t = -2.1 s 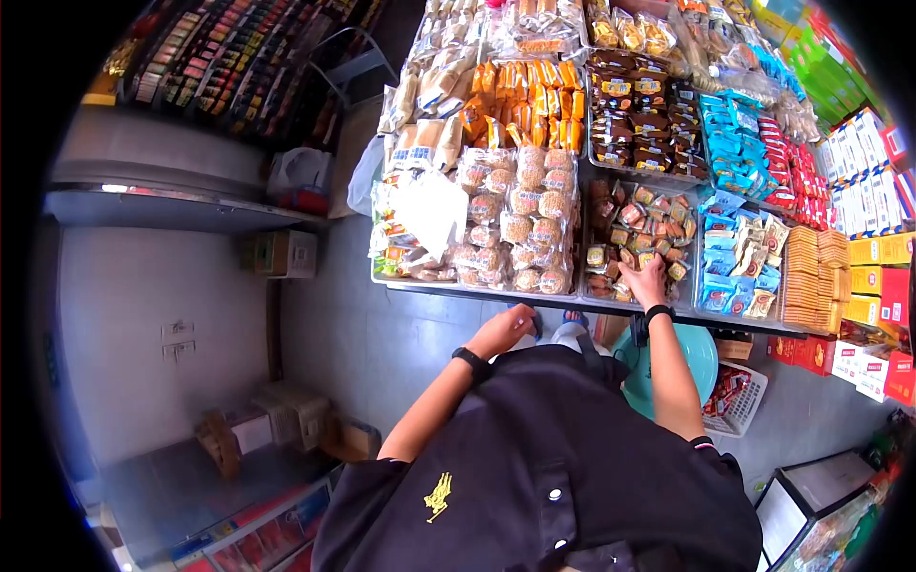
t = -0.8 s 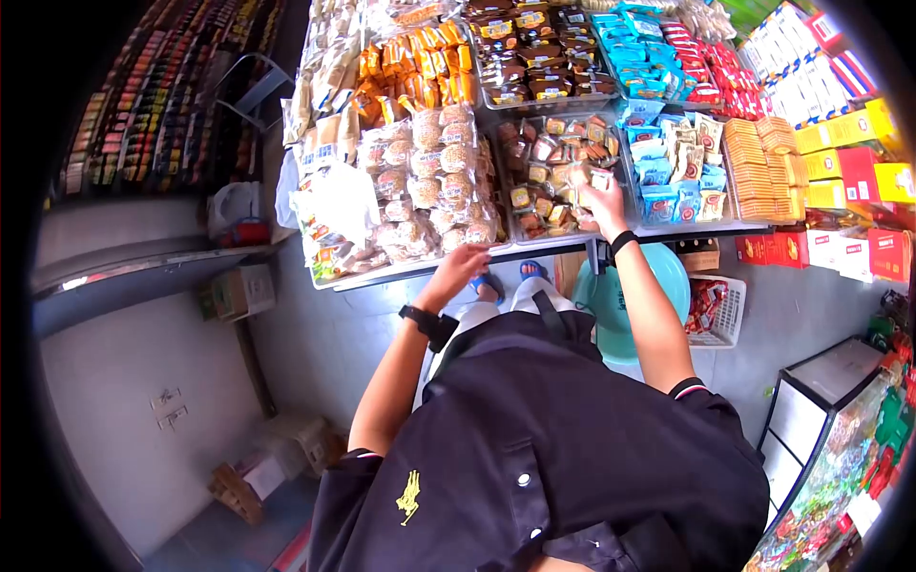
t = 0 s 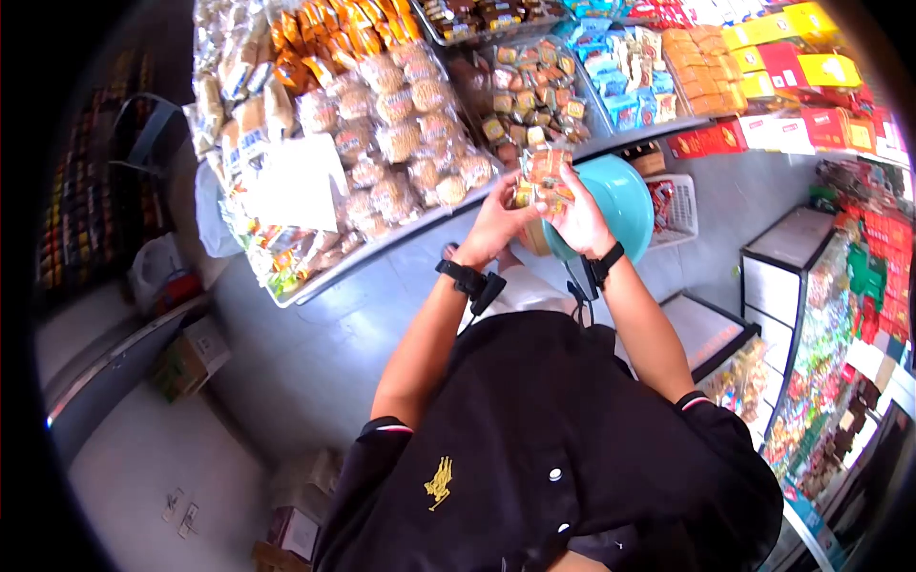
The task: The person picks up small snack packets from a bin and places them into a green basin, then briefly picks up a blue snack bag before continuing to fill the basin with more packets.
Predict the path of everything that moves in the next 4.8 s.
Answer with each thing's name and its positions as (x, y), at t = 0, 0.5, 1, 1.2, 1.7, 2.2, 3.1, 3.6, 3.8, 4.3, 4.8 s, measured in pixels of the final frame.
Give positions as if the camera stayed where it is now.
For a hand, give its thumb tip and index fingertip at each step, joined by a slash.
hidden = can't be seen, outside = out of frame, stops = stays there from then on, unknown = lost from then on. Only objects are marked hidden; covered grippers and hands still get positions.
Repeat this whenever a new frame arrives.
bunch of small wrapped biscuit packets: (542, 177) (540, 218) (584, 233) (611, 229) (677, 226) (705, 223) (712, 223) (725, 222) (724, 222) (675, 231) (594, 230)
left hand: (543, 204)/(528, 176) (528, 234)/(521, 214) (588, 261)/(568, 229) (612, 254)/(593, 228) (686, 251)/(669, 236) (707, 248)/(695, 236) (734, 252)/(720, 239) (730, 247)/(722, 240) (729, 238)/(722, 232) (680, 222)/(678, 225) (593, 225)/(586, 229)
right hand: (569, 168)/(546, 163) (561, 205)/(544, 196) (611, 225)/(592, 216) (642, 222)/(621, 214) (717, 223)/(695, 218) (750, 221)/(731, 217) (749, 234)/(739, 225) (760, 228)/(752, 216) (759, 227)/(750, 217) (697, 221)/(685, 221) (600, 220)/(595, 228)

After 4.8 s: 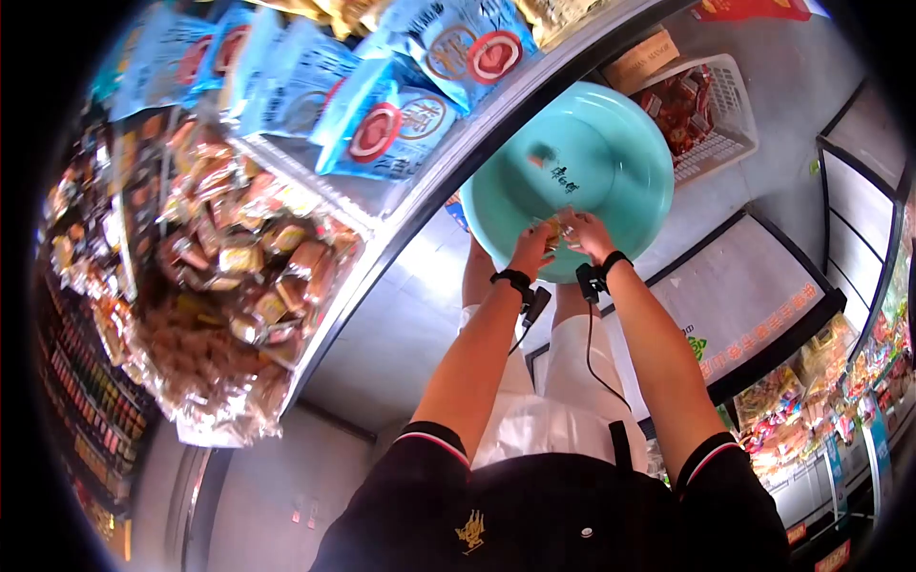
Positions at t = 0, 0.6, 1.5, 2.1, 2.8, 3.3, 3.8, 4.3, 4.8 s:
bunch of small wrapped biscuit packets: (560, 229) (531, 183) (535, 177) stops
bunch of small wrapped biscuit packets: hidden hidden hidden hidden hidden (261, 257) (259, 270) (227, 298) (250, 299)
left hand: (551, 230)/(549, 228) (518, 210)/(519, 210) (487, 241)/(482, 225) (299, 311)/(243, 290) (283, 268)/(258, 253) (280, 258)/(264, 249) (295, 279)/(263, 257) (250, 300)/(224, 274) (300, 308)/(241, 272)
right hand: (566, 212)/(566, 217) (546, 216)/(551, 226) (512, 236)/(506, 229) (283, 281)/(261, 224) (260, 259)/(254, 214) (266, 259)/(277, 208) (256, 282)/(281, 220) (231, 317)/(244, 243) (291, 305)/(293, 237)

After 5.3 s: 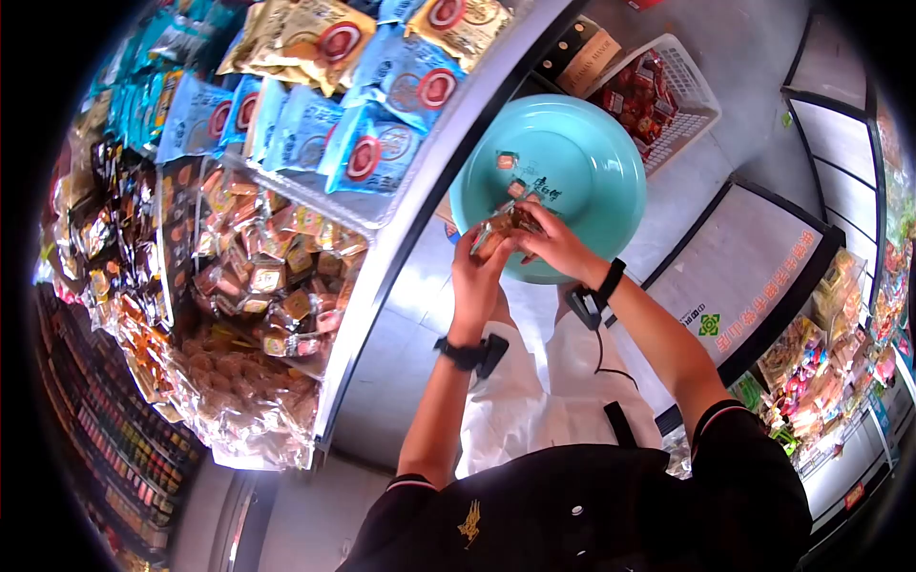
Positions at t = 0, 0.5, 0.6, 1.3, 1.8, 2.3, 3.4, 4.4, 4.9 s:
bunch of small wrapped biscuit packets: (502, 227) (544, 222) (543, 221) (513, 214) hidden hidden hidden hidden hidden
bunch of small wrapped biscuit packets: hidden hidden hidden hidden hidden (279, 298) (291, 278) (260, 294) (255, 306)
left hand: (508, 243)/(490, 227) (549, 239)/(539, 226) (544, 232)/(533, 218) (497, 228)/(487, 221) (323, 350)/(298, 339) (310, 327)/(258, 314) (318, 299)/(268, 281) (284, 307)/(255, 286) (253, 302)/(229, 291)
right hand: (516, 235)/(512, 208) (548, 226)/(552, 218) (541, 224)/(544, 214) (535, 235)/(533, 230) (315, 301)/(293, 285) (283, 266)/(291, 215) (304, 251)/(317, 216) (262, 299)/(270, 275) (270, 265)/(263, 258)

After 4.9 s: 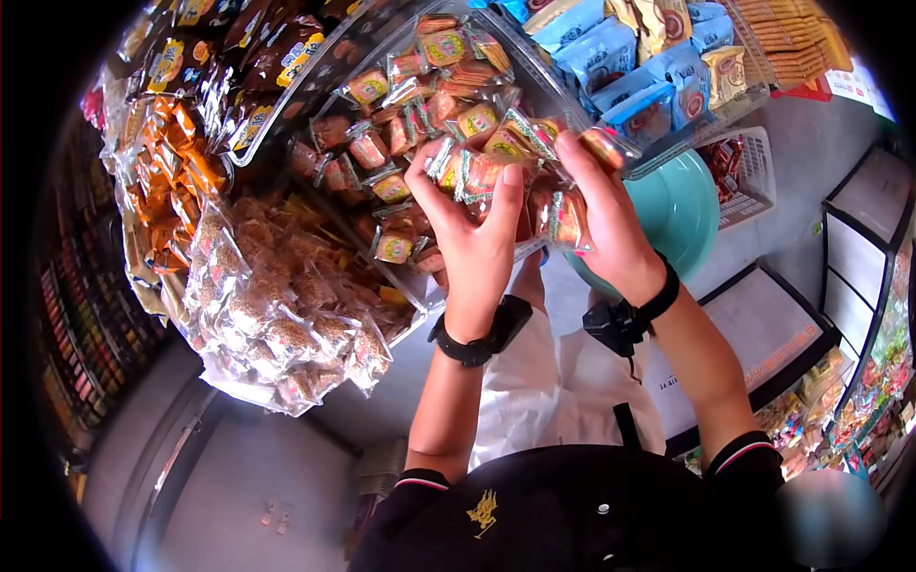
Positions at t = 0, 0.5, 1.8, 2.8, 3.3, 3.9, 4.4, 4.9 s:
bunch of small wrapped biscuit packets: (512, 174) (657, 235) (607, 217) hidden hidden hidden hidden hidden
left hand: (514, 169)/(446, 140) (647, 227)/(603, 200) (595, 212)/(583, 213) (497, 291)/(492, 266) (470, 255)/(433, 222) (479, 269)/(422, 246) (488, 255)/(436, 219) (473, 255)/(434, 238)
right hand: (564, 145)/(535, 132) (688, 210)/(658, 196) (616, 228)/(615, 215) (518, 224)/(515, 193) (485, 175)/(508, 131) (477, 186)/(532, 147) (481, 180)/(518, 157) (490, 236)/(492, 177)

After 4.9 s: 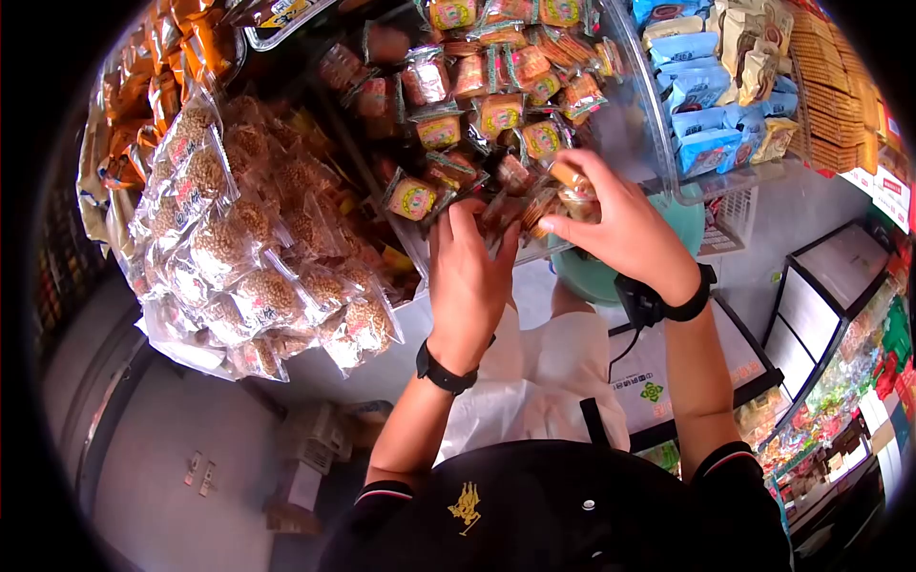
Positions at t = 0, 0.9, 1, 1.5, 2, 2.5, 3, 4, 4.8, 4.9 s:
bunch of small wrapped biscuit packets: (532, 204) (624, 211) (658, 231) (661, 274) (621, 279) (601, 242) (626, 246) hidden hidden hidden
pair of small wrapped biscuit packets: hidden hidden hidden hidden hidden hidden hidden (446, 185) (482, 217) (476, 206)
pair of small wrapped biscuit packets: hidden hidden hidden hidden hidden hidden hidden (527, 170) (531, 160) (544, 156)
left hand: (513, 235)/(477, 204) (618, 243)/(562, 162) (650, 268)/(600, 178) (657, 293)/(633, 257) (613, 267)/(601, 261) (592, 243)/(579, 238) (619, 245)/(616, 237) (469, 233)/(447, 165) (515, 232)/(468, 172) (487, 211)/(495, 167)
right hand: (550, 221)/(565, 158) (618, 242)/(614, 165) (645, 270)/(645, 179) (665, 276)/(659, 250) (632, 264)/(621, 266) (602, 243)/(599, 239) (636, 236)/(625, 243) (527, 206)/(554, 127) (533, 180)/(546, 140) (535, 174)/(551, 137)

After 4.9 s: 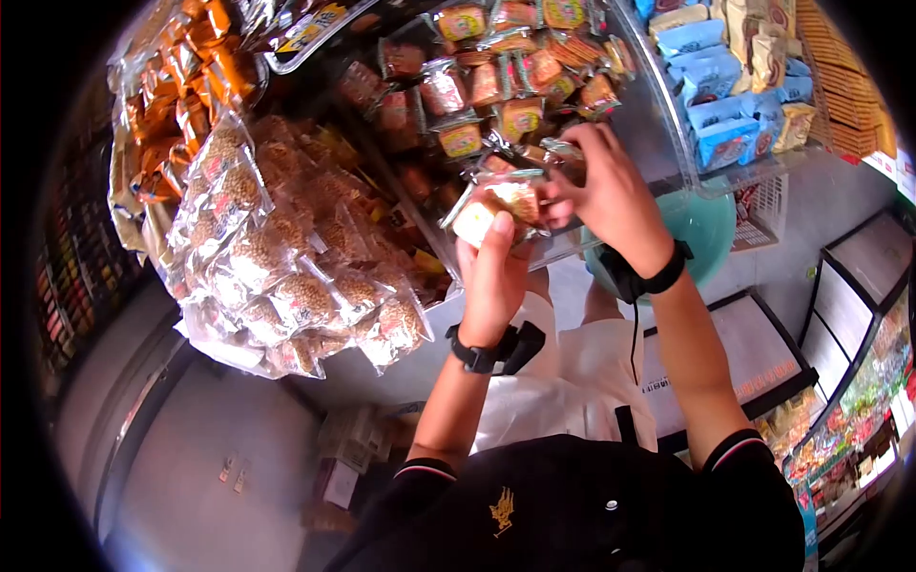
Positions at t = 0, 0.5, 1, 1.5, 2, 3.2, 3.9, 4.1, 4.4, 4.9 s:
pair of small wrapped biscuit packets: (497, 209) (493, 184) (515, 182) (526, 196) (520, 206) (517, 201) (516, 201) (515, 198) (523, 187) (529, 185)
pair of small wrapped biscuit packets: (563, 157) (594, 141) (615, 141) (623, 144) (610, 148) (609, 149) (609, 150) (609, 150) (609, 153) (592, 157)
left hand: (506, 214)/(513, 170) (488, 184)/(504, 147) (529, 188)/(512, 154) (542, 202)/(528, 166) (537, 211)/(523, 171) (524, 199)/(515, 164) (523, 197)/(516, 168) (522, 193)/(513, 166) (527, 181)/(504, 148) (557, 214)/(498, 139)
right hand: (556, 176)/(569, 138) (590, 150)/(618, 98) (623, 147)/(643, 97) (628, 155)/(655, 99) (620, 162)/(641, 102) (622, 163)/(638, 101) (623, 164)/(633, 101) (622, 163)/(632, 100) (618, 160)/(631, 100) (597, 157)/(623, 102)

